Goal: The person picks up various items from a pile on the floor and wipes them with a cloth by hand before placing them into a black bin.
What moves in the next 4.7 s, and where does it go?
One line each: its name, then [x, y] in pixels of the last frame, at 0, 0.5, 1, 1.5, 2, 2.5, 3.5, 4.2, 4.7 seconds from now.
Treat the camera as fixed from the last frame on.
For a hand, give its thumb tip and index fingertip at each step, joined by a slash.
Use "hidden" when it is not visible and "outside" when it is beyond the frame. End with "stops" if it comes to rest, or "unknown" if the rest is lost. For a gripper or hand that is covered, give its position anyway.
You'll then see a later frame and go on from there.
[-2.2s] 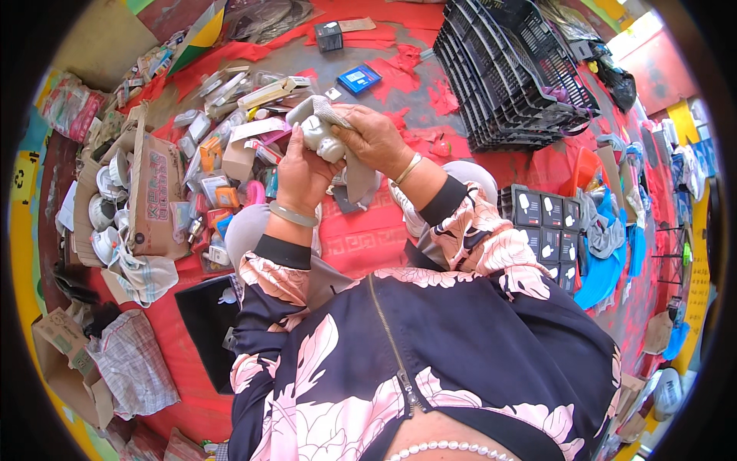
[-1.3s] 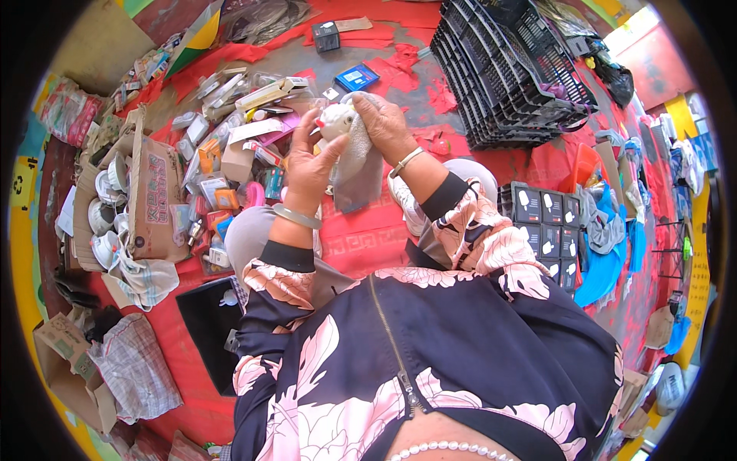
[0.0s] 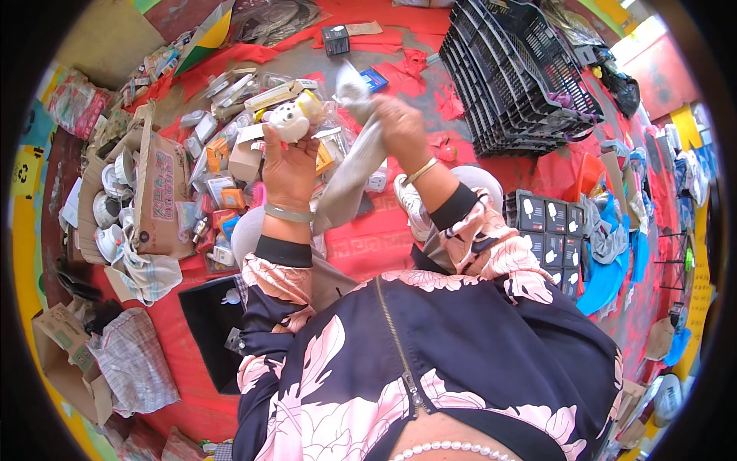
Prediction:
gray cleaning cloth: [355, 161] [352, 170] [331, 103] [381, 169] [349, 169] [391, 141] [413, 156] [406, 159] [384, 152]
small white animal night light: [289, 122] [337, 139] [337, 146] [361, 141] [330, 140] [189, 228] [248, 315] [248, 315] hidden
white cat-face night light: hidden hidden hidden hidden hidden hidden [288, 235] [287, 227] [220, 202]
left hand: [260, 132]/[283, 117] [319, 135]/[340, 127] [309, 128]/[340, 126] [343, 140]/[354, 133] [319, 134]/[343, 126] [186, 244]/[191, 230] [267, 244]/[265, 242] [298, 231]/[279, 228] [213, 215]/[217, 183]
right hand: [376, 108]/[365, 106] [351, 111]/[340, 111] [364, 111]/[350, 106] [389, 91]/[376, 98] [334, 144]/[336, 114] [447, 83]/[430, 87] [441, 104]/[428, 109] [432, 108]/[420, 114] [416, 100]/[394, 108]

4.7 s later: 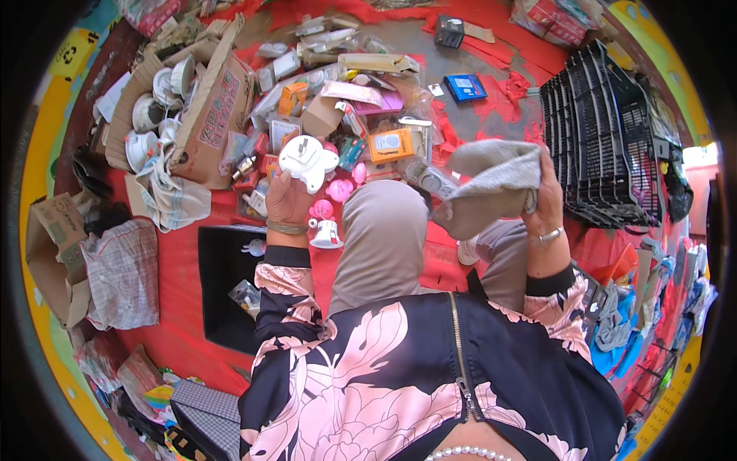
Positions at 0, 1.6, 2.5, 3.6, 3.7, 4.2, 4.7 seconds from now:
gray cleaning cloth: [493, 182] [495, 98] [499, 116] [516, 134] [531, 136] [485, 188] [488, 183]
white cat-face night light: [306, 161] [455, 132] [465, 139] [479, 197] [462, 175] [497, 149] [490, 140]
left hand: [290, 171]/[301, 134] [426, 102]/[462, 108] [431, 102]/[462, 109] [468, 171]/[477, 177] [449, 154]/[461, 156] [471, 146]/[477, 139] [475, 149]/[479, 136]
right hand: [544, 149]/[522, 145] [465, 147]/[473, 115] [472, 134]/[476, 110] [561, 121]/[549, 115] [578, 128]/[569, 112] [527, 127]/[511, 126] [537, 130]/[510, 129]

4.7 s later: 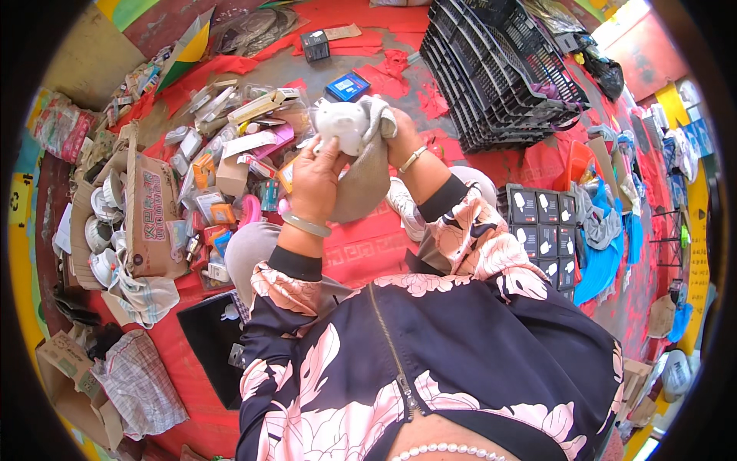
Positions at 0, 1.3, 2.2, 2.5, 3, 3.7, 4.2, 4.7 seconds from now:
gray cleaning cloth: [368, 161] [365, 160] [326, 206] [373, 176] [404, 168] [397, 176] [390, 184] [391, 179]
white cat-face night light: [342, 126] [353, 128] [279, 156] [184, 290] [246, 344] hidden hidden hidden
pink mouse night light: hidden hidden hidden [285, 241] [285, 241] [285, 241] [282, 240] [267, 228]
left hand: [333, 140]/[336, 127] [339, 140]/[353, 139] [287, 170]/[292, 160] [190, 295]/[195, 285] [234, 344]/[236, 342] [294, 245]/[282, 245] [293, 245]/[276, 243] [263, 226]/[262, 222]
right hand: [388, 92]/[365, 105] [372, 91]/[355, 106] [311, 163]/[301, 162] [380, 111]/[370, 113] [414, 108]/[405, 115] [400, 126]/[392, 136] [391, 128]/[383, 139] [402, 120]/[387, 127]

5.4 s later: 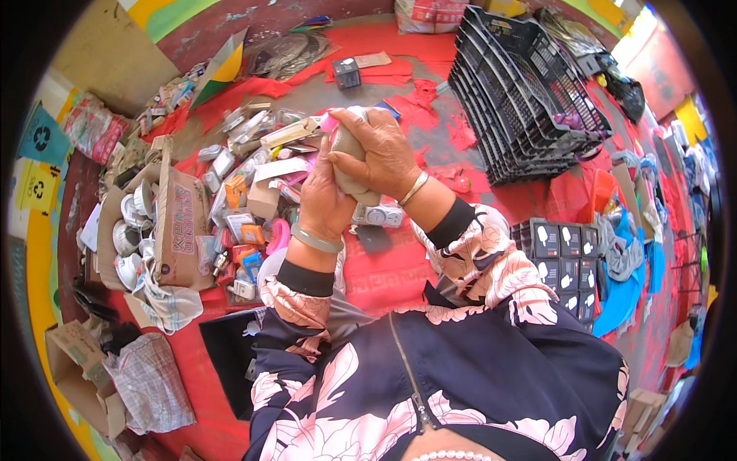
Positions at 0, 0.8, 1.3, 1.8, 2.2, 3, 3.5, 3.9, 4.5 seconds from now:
gray cleaning cloth: [349, 156] [395, 160] [387, 185] [432, 128] [346, 138] [404, 119] [365, 155] [390, 140] [359, 160]
pink mouse night light: [329, 123] [363, 154] [342, 156] [323, 157] [328, 154] [343, 152] [337, 153] [354, 153] hidden
left hand: [319, 144]/[347, 128] [346, 147]/[366, 141] [363, 154]/[378, 151] [289, 147]/[323, 139] [298, 146]/[327, 132] [325, 150]/[339, 133] [360, 167]/[325, 126] [368, 168]/[347, 132] [382, 193]/[374, 159]
right hand: [336, 153]/[337, 114] [392, 108]/[379, 93] [362, 132]/[366, 126] [452, 89]/[445, 92] [366, 127]/[356, 116] [433, 83]/[419, 77] [358, 144]/[347, 131] [404, 97]/[395, 102] [351, 153]/[360, 148]

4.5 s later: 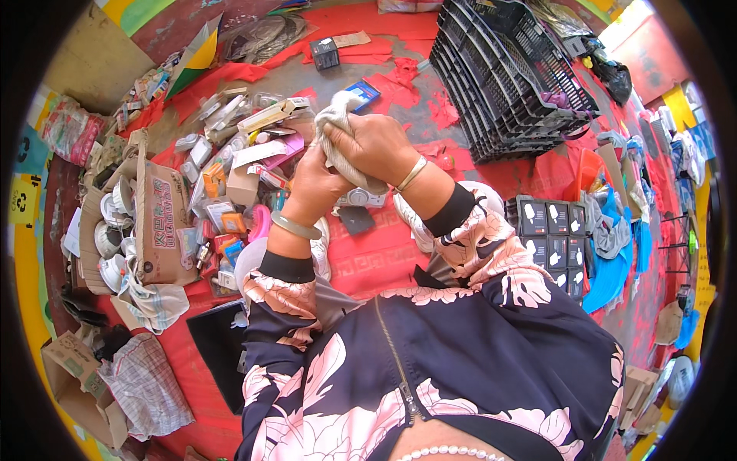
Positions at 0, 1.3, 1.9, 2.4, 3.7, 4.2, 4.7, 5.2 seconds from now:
gray cleaning cloth: [341, 138] [310, 144] [320, 140] [365, 133] [372, 129] [357, 149] [397, 107] [364, 156]
pink mouse night light: hidden [278, 151] [281, 139] [292, 142] [313, 131] [327, 147] [313, 132] [340, 150]
left hand: [366, 172]/[357, 137] [248, 148]/[274, 130] [267, 135]/[290, 115] [252, 136]/[300, 114] [310, 135]/[309, 116] [334, 150]/[329, 122] [307, 139]/[310, 118] [344, 154]/[344, 132]
right hand: [332, 132]/[341, 126] [303, 180]/[295, 153] [318, 190]/[305, 176] [389, 78]/[374, 82] [399, 74]/[369, 81] [348, 117]/[329, 106] [430, 60]/[409, 60] [349, 109]/[333, 110]

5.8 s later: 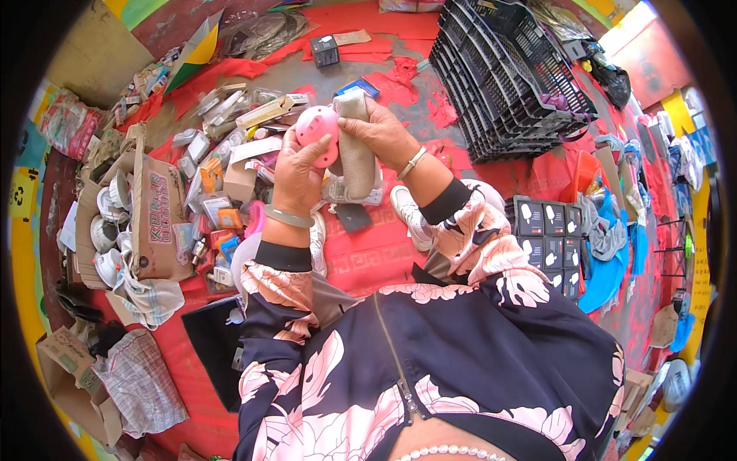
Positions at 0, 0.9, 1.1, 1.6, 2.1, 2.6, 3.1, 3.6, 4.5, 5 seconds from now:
gray cleaning cloth: [356, 144] [356, 137] [360, 157] [364, 159] [406, 124] [421, 159] [422, 160] [415, 169] [338, 157] [293, 162]
pink mouse night light: [319, 133] [327, 131] [338, 118] [335, 130] [248, 162] [243, 352] [256, 347] [256, 347] hidden hidden
second pink mouse night light: hidden hidden hidden hidden hidden [275, 260] [275, 260] [273, 260] [233, 238] [263, 173]
left hand: [325, 136]/[313, 113] [308, 126]/[329, 124] [326, 132]/[321, 116] [347, 147]/[341, 117] [253, 177]/[240, 155] [239, 348]/[238, 345] [266, 264]/[254, 264] [282, 262]/[266, 263] [250, 254]/[213, 200] [280, 187]/[266, 139]
right hand: [341, 120]/[334, 109] [343, 120]/[339, 111] [361, 96]/[356, 99] [355, 101]/[353, 113] [439, 73]/[434, 75] [445, 98]/[437, 104] [435, 104]/[427, 111] [428, 110]/[417, 117] [382, 112]/[339, 121] [279, 145]/[269, 136]

